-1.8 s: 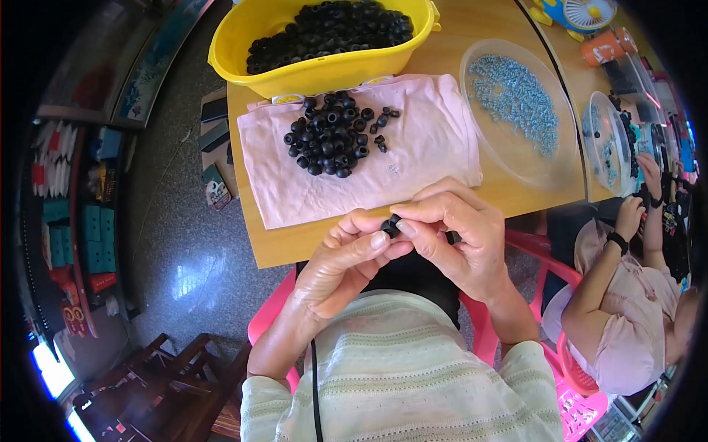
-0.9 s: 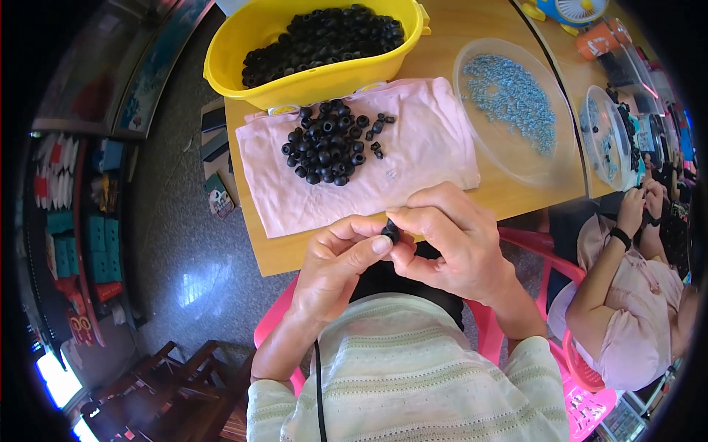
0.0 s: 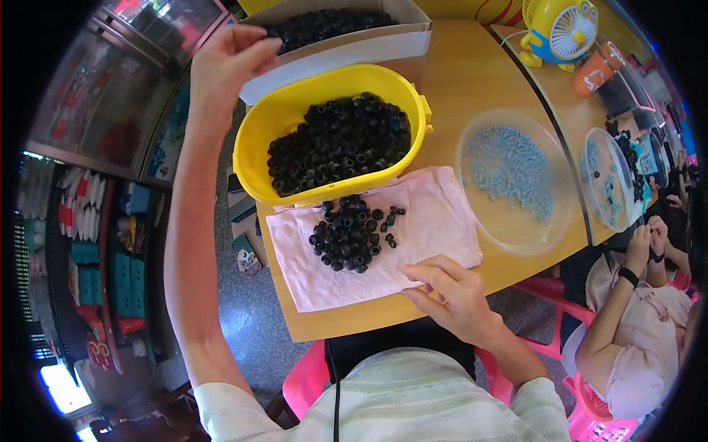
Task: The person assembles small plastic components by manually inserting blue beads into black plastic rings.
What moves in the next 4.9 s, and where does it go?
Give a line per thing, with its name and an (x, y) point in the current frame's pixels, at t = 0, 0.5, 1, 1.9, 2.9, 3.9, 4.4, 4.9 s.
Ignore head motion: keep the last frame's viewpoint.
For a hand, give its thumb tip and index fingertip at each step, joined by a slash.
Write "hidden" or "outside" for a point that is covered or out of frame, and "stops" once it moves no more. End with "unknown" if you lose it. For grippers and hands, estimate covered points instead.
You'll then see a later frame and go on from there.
small black plastic plug: (389, 238) (389, 238) (389, 238) (389, 238) (389, 238) (389, 238) (390, 236) (401, 271)
small bluish metal spring: (402, 260) (402, 260) (402, 260) (402, 260) (409, 285) hidden hidden hidden
left hand: (273, 43)/(268, 35) (299, 107)/(293, 79) (361, 295)/(363, 279) (388, 312)/(388, 292) (387, 310)/(387, 295) (383, 310)/(385, 298) (380, 307)/(380, 294) (380, 309)/(378, 294)
right hand: (410, 292)/(406, 270) (424, 267)/(420, 258) (400, 251)/(404, 238) (406, 306)/(403, 298) (414, 286)/(413, 278) (402, 314)/(394, 304) (403, 243)/(409, 236) (411, 275)/(410, 263)

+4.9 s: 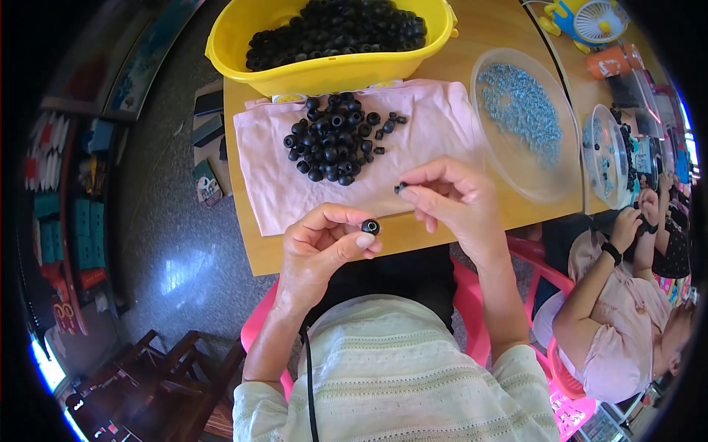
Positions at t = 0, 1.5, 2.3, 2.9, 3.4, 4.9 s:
black plastic ring bead: (371, 227) (397, 253) (377, 223) hidden hidden hidden
black plastic ring bead: (388, 126) (388, 126) (388, 126) (393, 124) (408, 154) (387, 221)
left hand: (368, 237)/(365, 218) (389, 262)/(389, 245) (373, 230)/(370, 213) unknown
right hand: (408, 197)/(409, 183) (407, 265)/(409, 242) (398, 237)/(402, 207) (405, 146)/(402, 123) (411, 172)/(412, 149) (479, 152)/(480, 141)

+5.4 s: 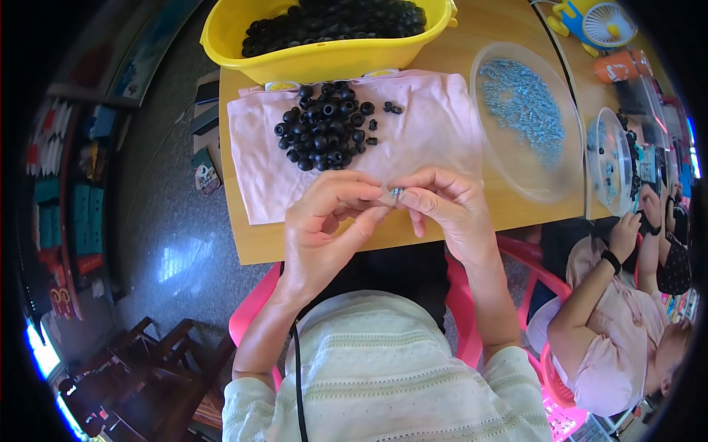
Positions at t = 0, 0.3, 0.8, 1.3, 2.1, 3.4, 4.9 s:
black plastic ring bead: hidden hidden hidden hidden hidden (345, 204) (349, 231)
tangled bluish metal springs: (395, 193) (388, 200) (392, 190) (392, 188) (382, 196) (374, 197) (404, 183)
left hand: (374, 210)/(378, 190) (375, 211)/(382, 191) (379, 197)/(383, 188) (384, 191)/(384, 196) (375, 180)/(373, 203) (371, 204)/(365, 188) (350, 243)/(346, 217)
right hand: (407, 193)/(397, 187) (399, 200)/(391, 201) (397, 202)/(400, 191) (398, 199)/(407, 187) (392, 199)/(399, 192) (400, 201)/(401, 188) (408, 190)/(410, 181)

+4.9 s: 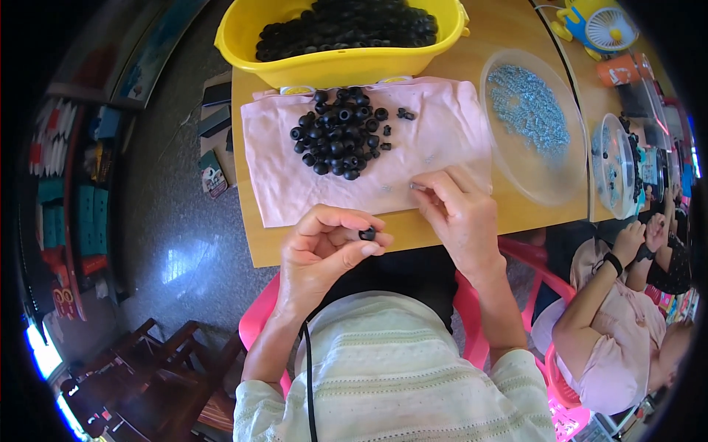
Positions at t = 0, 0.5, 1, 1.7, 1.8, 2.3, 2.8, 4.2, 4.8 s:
black plastic ring bead: (367, 233) (381, 243) (390, 245) (359, 234) (365, 235) (374, 234) (395, 246) (391, 238) hidden
small black plastic plug: (386, 146) (386, 146) (386, 146) (386, 146) (386, 146) (401, 182) (414, 248) hidden hidden
tangled bluish metal springs: (417, 187) (416, 187) (400, 244) hidden hidden hidden hidden hidden hidden
left hand: (367, 246)/(363, 220) (371, 249)/(374, 228) (380, 255)/(381, 233) (358, 241)/(356, 224) (361, 243)/(359, 225) (371, 241)/(369, 224) (386, 255)/(388, 234) (382, 245)/(380, 236) (387, 251)/(394, 236)
right hand: (421, 194)/(424, 185) (424, 193)/(427, 186) (406, 255)/(406, 236) (416, 174)/(415, 160) (409, 156)/(409, 145) (409, 189)/(408, 175) (425, 251)/(423, 237) (403, 251)/(402, 227) (404, 251)/(403, 242)

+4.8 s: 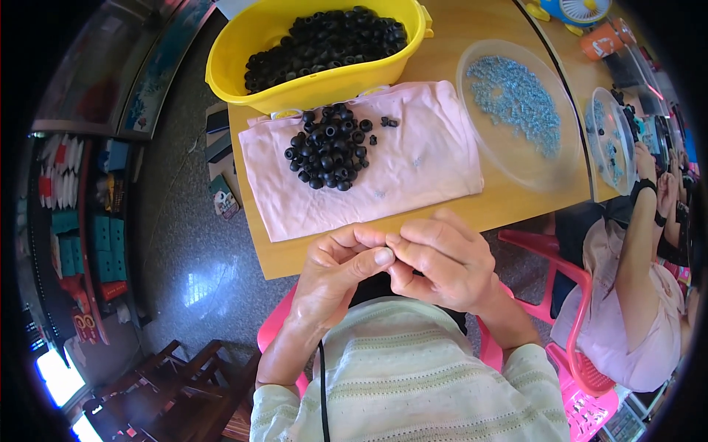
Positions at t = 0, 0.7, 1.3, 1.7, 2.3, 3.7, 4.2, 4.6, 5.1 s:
black plastic ring bead: (365, 125) (365, 125) (365, 125) (366, 125) (382, 191) (346, 221) (353, 229) (355, 239) (375, 246)
small black plastic plug: hidden hidden hidden hidden hidden (385, 214) (386, 166) stops
small bluish metal spring: (379, 193) (379, 193) (379, 193) (379, 193) (379, 193) (379, 193) (379, 193) (379, 196) (381, 248)
left hand: (380, 254)/(387, 239) outside (290, 84)/(289, 57) (365, 229)/(369, 218) (361, 221)/(357, 195) (347, 238)/(345, 217) (354, 242)/(348, 220) (356, 252)/(348, 228) (371, 257)/(367, 234)
right hand: (398, 252)/(392, 244) (435, 182)/(435, 164) (412, 156)/(414, 150) (383, 129)/(376, 115) (396, 191)/(382, 180) (397, 223)/(400, 216) (405, 167)/(407, 164) (391, 199)/(389, 191) (396, 250)/(388, 239)

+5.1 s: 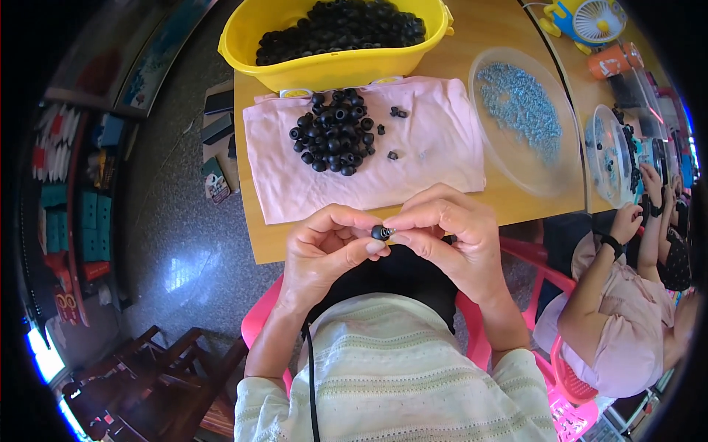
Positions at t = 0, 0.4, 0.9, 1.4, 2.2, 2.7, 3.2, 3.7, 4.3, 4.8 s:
black plastic ring bead: (379, 232) (375, 226) (373, 212) (367, 215) (382, 228) (400, 234) (389, 169) hidden hidden hidden
small black plastic plug: (393, 156) (393, 156) (393, 156) (398, 166) (391, 222) hidden hidden hidden hidden hidden
left hand: (373, 244)/(371, 220) (371, 237)/(368, 218) (367, 220)/(368, 205) (361, 224)/(360, 209) (371, 234)/(372, 224) (389, 236)/(395, 224) (384, 177)/(377, 155) unknown
right hand: (401, 238)/(395, 226) (395, 240)/(386, 217) (415, 171)/(404, 152) (410, 178)/(404, 166) (399, 237)/(396, 220) (402, 237)/(410, 225) (400, 229)/(411, 182) (423, 190)/(423, 170) (379, 133)/(380, 124) (404, 207)/(406, 187)

